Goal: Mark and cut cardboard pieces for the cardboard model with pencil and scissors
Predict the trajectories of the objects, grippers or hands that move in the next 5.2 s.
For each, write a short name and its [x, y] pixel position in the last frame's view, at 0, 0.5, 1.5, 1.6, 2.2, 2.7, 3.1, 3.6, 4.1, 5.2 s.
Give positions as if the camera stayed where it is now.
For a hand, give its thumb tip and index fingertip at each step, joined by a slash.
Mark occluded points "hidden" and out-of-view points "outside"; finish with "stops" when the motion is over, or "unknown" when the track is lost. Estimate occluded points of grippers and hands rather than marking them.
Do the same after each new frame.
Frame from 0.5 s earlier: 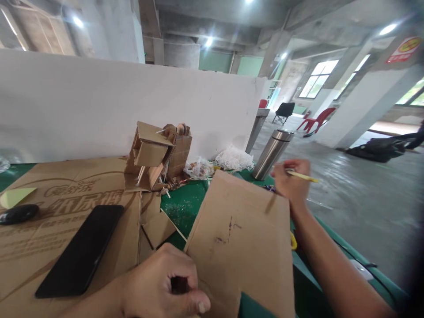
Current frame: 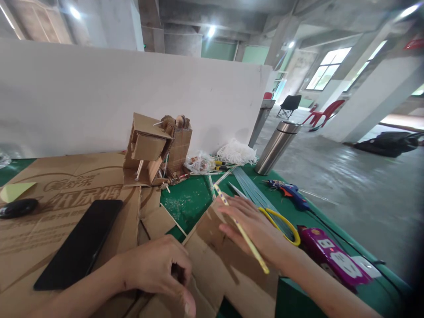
large notched cardboard sheet: [225, 263] [210, 274] [224, 283] [224, 282] [225, 287] stops
small rectangular cardboard piece: [162, 308] [171, 293] [183, 283] [183, 270] [184, 262] stops
yellow dotted pencil: [242, 231] [233, 262] [236, 245] [236, 244] [228, 243] [231, 244] [264, 256] [252, 238] [248, 239] [249, 239]
left hand: outside/[181, 297] [196, 252]/[184, 253] [165, 289]/[196, 261] [174, 291]/[192, 255] [177, 283]/[187, 241] [178, 289]/[186, 242] [176, 285]/[187, 242] [176, 283]/[186, 241] [176, 279]/[187, 241] [176, 279]/[187, 242]
right hand: [225, 222]/[219, 212] [219, 251]/[218, 227] [224, 236]/[226, 231] [223, 235]/[226, 230] [216, 235]/[216, 228] [217, 234]/[216, 228] [217, 224]/[207, 246] [205, 223]/[213, 244] [204, 226]/[212, 244] [203, 226]/[212, 245]

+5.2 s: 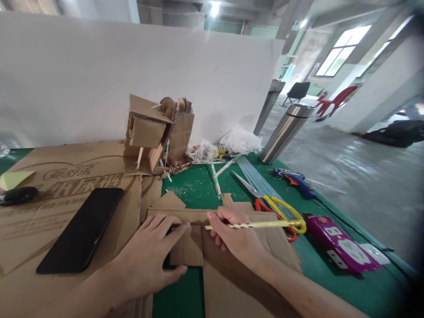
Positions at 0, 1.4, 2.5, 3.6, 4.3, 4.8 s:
yellow dotted pencil: [253, 225] [266, 239] [255, 230] [253, 234] [252, 237] [254, 237]
right hand: [205, 213]/[214, 231] [214, 215]/[217, 237] [216, 214]/[222, 235] [217, 222]/[226, 247] [216, 226]/[229, 251] [216, 227]/[230, 252]

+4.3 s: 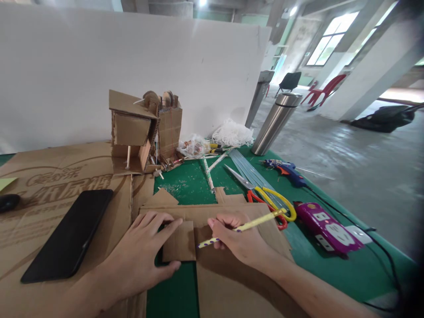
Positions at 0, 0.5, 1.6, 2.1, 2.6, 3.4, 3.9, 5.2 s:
large notched cardboard sheet: [222, 269] [222, 269] [224, 238] [196, 220] [197, 203] [197, 212] stops
small rectangular cardboard piece: [180, 242] [180, 242] [139, 236] [173, 258] [204, 266] [204, 268] stops
yellow dotted pencil: [242, 229] [244, 229] [236, 206] [188, 214] [250, 252] [241, 274] stops
left hand: [171, 257]/[183, 223] [172, 257]/[183, 223] [153, 263]/[134, 212] [166, 287]/[173, 230] [212, 301]/[204, 243] [179, 290]/[209, 245] [178, 267]/[199, 243] [197, 271]/[199, 258]
right hand: [206, 221]/[220, 245] [206, 222]/[220, 245] [192, 194]/[207, 201] [170, 202]/[170, 204] [224, 267]/[215, 228] [221, 290]/[212, 249] stops

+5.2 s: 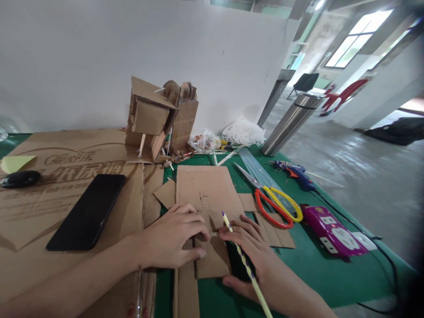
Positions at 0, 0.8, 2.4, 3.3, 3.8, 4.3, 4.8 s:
large notched cardboard sheet: [207, 202] [207, 202] [207, 202] [207, 202] [207, 202] [214, 206] [203, 257]
small rectangular cardboard piece: [213, 256] [214, 257] [214, 257] [214, 257] [217, 261] [220, 267] [244, 237]
yellow dotted pencil: [246, 265] [300, 274] [238, 256] [256, 283] [256, 285] [256, 286] [315, 237]
left hand: [205, 256]/[207, 245] [201, 254]/[207, 244] [206, 243]/[208, 242] [203, 241]/[207, 245] [174, 244]/[202, 247] [181, 248]/[210, 252] [189, 224]/[193, 227]
right hand: [225, 274]/[218, 240] [258, 239]/[233, 250] [183, 255]/[209, 283] [233, 278]/[237, 245] unknown

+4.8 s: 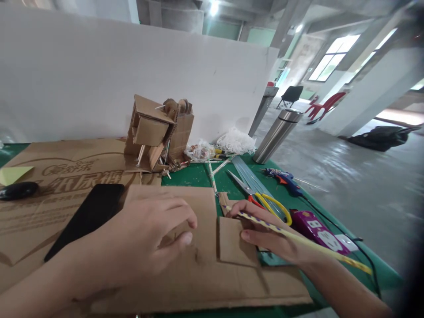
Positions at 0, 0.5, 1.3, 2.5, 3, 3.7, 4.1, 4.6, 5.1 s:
large notched cardboard sheet: [200, 261] [178, 276] [179, 272] stops
small rectangular cardboard piece: [237, 242] [213, 239] [210, 242] stops
yellow dotted pencil: [298, 239] [250, 240] [254, 255] [257, 252] [257, 251] [260, 247] stops
left hand: [187, 231]/[191, 234] [191, 239]/[198, 233] [189, 227]/[196, 231] [189, 227]/[197, 233] [197, 238]/[202, 239] [197, 238]/[203, 235] [200, 238]/[203, 236] [201, 237]/[208, 237] [203, 237]/[208, 238]
right hand: [242, 232]/[234, 217] [216, 236]/[206, 217] [224, 254]/[209, 223] [224, 253]/[215, 229] [223, 253]/[215, 229] [228, 240]/[216, 226] stops

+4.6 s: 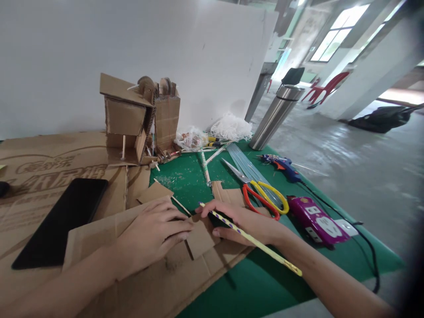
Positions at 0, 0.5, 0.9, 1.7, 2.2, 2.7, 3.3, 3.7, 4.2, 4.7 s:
yellow dotted pencil: [250, 238] [250, 238] [250, 239] [250, 239] [300, 270] [264, 290] [262, 290] [259, 290] [253, 292] [259, 286]
right hand: [215, 232]/[203, 219] [216, 233]/[202, 219] [216, 232]/[203, 218] [216, 233]/[203, 220] [237, 226]/[222, 240] [208, 249]/[225, 287] [211, 248]/[226, 282] [213, 248]/[227, 283] [214, 250]/[231, 286] [222, 245]/[236, 281]

